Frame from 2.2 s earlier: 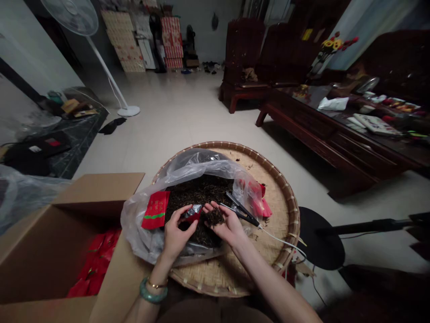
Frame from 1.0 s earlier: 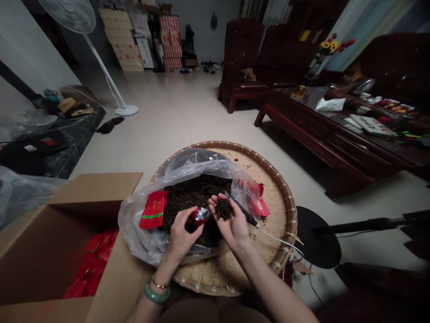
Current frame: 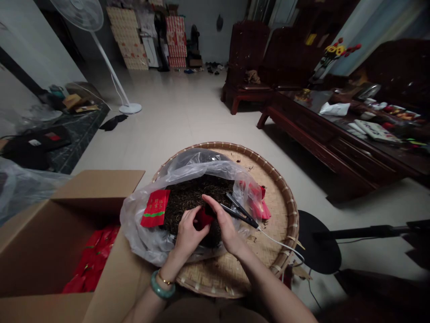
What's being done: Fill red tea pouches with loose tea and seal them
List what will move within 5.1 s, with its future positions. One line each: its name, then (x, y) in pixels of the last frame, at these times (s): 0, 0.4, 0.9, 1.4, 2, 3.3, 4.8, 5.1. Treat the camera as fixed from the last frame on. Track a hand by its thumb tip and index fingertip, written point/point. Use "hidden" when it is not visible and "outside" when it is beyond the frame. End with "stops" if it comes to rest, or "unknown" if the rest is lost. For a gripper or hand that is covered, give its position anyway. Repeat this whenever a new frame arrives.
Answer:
red tea pouch with green stripe: (205, 218) (205, 219) (204, 219) (199, 223) (201, 228) hidden (201, 225) hidden
left hand: (206, 222)/(202, 206) (207, 224)/(207, 205) (206, 225)/(201, 204) (204, 225)/(199, 205) (202, 230)/(205, 217) (198, 223)/(202, 223) stops
right hand: (216, 210)/(206, 197) (228, 199)/(216, 193) (206, 224)/(201, 207) (205, 218)/(196, 212) (211, 219)/(202, 220) (208, 228)/(201, 210) (206, 219)/(200, 218) (205, 219)/(200, 219)

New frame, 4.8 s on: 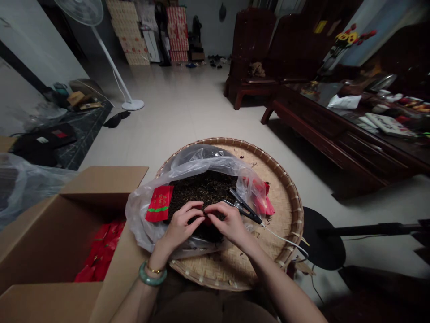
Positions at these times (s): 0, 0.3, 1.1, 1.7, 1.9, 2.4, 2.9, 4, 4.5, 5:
red tea pouch with green stripe: (205, 220) hidden hidden (211, 213) (210, 213) (211, 217) (209, 220) (210, 221) (204, 216) (203, 217)
left hand: (201, 217)/(205, 217) (201, 218)/(204, 218) (203, 221)/(205, 223) (195, 204)/(195, 203) (207, 216)/(205, 199) (211, 223)/(212, 216) (212, 220)/(209, 211) (216, 226)/(214, 218) (208, 221)/(209, 207) (201, 215)/(205, 212)
right hand: (209, 215)/(204, 213) (209, 215)/(203, 214) (211, 213)/(207, 214) (222, 207)/(218, 206) (224, 206)/(220, 201) (218, 204)/(214, 205) (211, 209)/(212, 211) (213, 210)/(213, 207) (211, 221)/(208, 220) (208, 215)/(206, 219)

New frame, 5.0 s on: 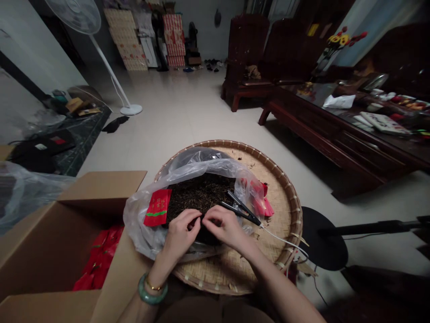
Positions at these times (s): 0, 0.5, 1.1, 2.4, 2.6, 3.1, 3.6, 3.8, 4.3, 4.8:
left hand: (198, 218)/(203, 215) (190, 221)/(200, 213) (188, 220)/(198, 212) (194, 218)/(203, 209) (195, 219)/(204, 209) (196, 219)/(204, 210) (196, 218)/(204, 208) (198, 222)/(205, 206) (200, 214)/(201, 213) (208, 212)/(207, 214)
right hand: (206, 218)/(204, 222) (200, 195)/(194, 194) (201, 197)/(196, 196) (205, 215)/(198, 214) (207, 215)/(197, 213) (206, 215)/(198, 214) (205, 223)/(201, 217) (204, 224)/(202, 219) (206, 214)/(205, 213) (207, 209)/(212, 214)

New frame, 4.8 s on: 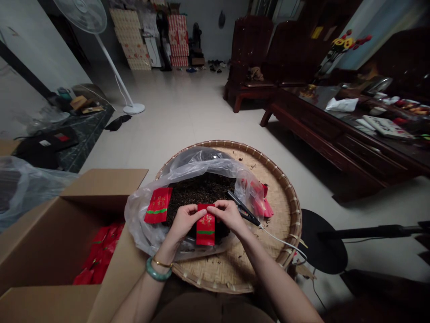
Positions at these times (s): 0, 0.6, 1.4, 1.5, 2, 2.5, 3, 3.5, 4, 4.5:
red tea pouch with green stripe: (206, 224) (206, 222) (207, 225) (209, 228) (208, 228) (208, 227) (207, 228) (207, 224) (207, 234) (210, 234)
black handheld heat sealer: (245, 210) (245, 210) (231, 213) (227, 214) (225, 211) (224, 211) (224, 212) (244, 207) (250, 215) (250, 215)
left hand: (208, 210)/(207, 213) (217, 220)/(214, 214) (219, 227)/(216, 220) (221, 230)/(217, 222) (220, 233)/(218, 225) (219, 231)/(216, 224) (218, 232)/(215, 224) (218, 230)/(214, 223) (212, 214)/(214, 218) (205, 211)/(212, 210)
right hand: (207, 208)/(212, 213) (219, 202)/(217, 201) (228, 221)/(222, 206) (223, 222)/(217, 209) (221, 214)/(215, 208) (220, 216)/(215, 210) (220, 216)/(215, 210) (234, 208)/(236, 198) (216, 218)/(215, 226) (215, 222)/(216, 225)

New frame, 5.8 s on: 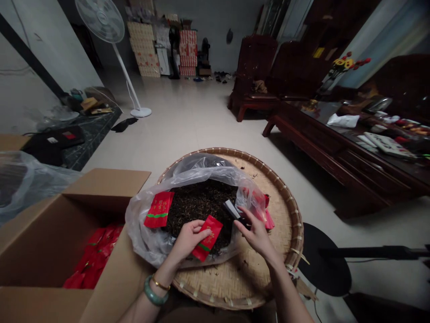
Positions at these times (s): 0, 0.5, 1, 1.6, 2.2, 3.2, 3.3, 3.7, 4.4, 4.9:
red tea pouch with green stripe: (208, 238) (208, 241) (209, 239) (208, 240) (124, 222) hidden hidden hidden hidden hidden
red tea pouch with green stripe: (159, 210) (159, 210) (159, 210) (159, 210) (161, 204) (204, 229) (204, 230) (206, 231) (209, 234) (210, 233)
black handheld heat sealer: (241, 217) (226, 228) (241, 214) (247, 221) stops
left hand: (213, 232)/(212, 228) (215, 234)/(213, 232) (215, 234)/(212, 227) (204, 218)/(210, 225) (164, 212)/(163, 203) (204, 227)/(202, 220) (205, 227)/(202, 221) (209, 230)/(207, 224) (207, 231)/(207, 226) (209, 232)/(208, 227)
right hand: (236, 221)/(238, 207) (226, 230)/(219, 222) (238, 216)/(237, 207) (210, 241)/(208, 227) (188, 225)/(188, 197) (214, 221)/(212, 206) (214, 222)/(212, 206) (218, 221)/(212, 211) (219, 218)/(219, 218) (220, 223)/(216, 212)

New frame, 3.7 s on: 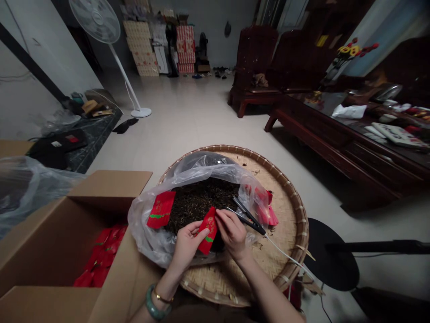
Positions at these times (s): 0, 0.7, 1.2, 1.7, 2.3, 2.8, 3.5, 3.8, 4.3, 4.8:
right hand: (220, 220)/(213, 210) (221, 216)/(221, 216) (222, 222)/(218, 210) (223, 220)/(222, 209) (226, 221)/(222, 212) (225, 220)/(223, 211) (226, 221)/(223, 214) (225, 219)/(225, 211) (226, 220)/(223, 213) (222, 218)/(222, 219)

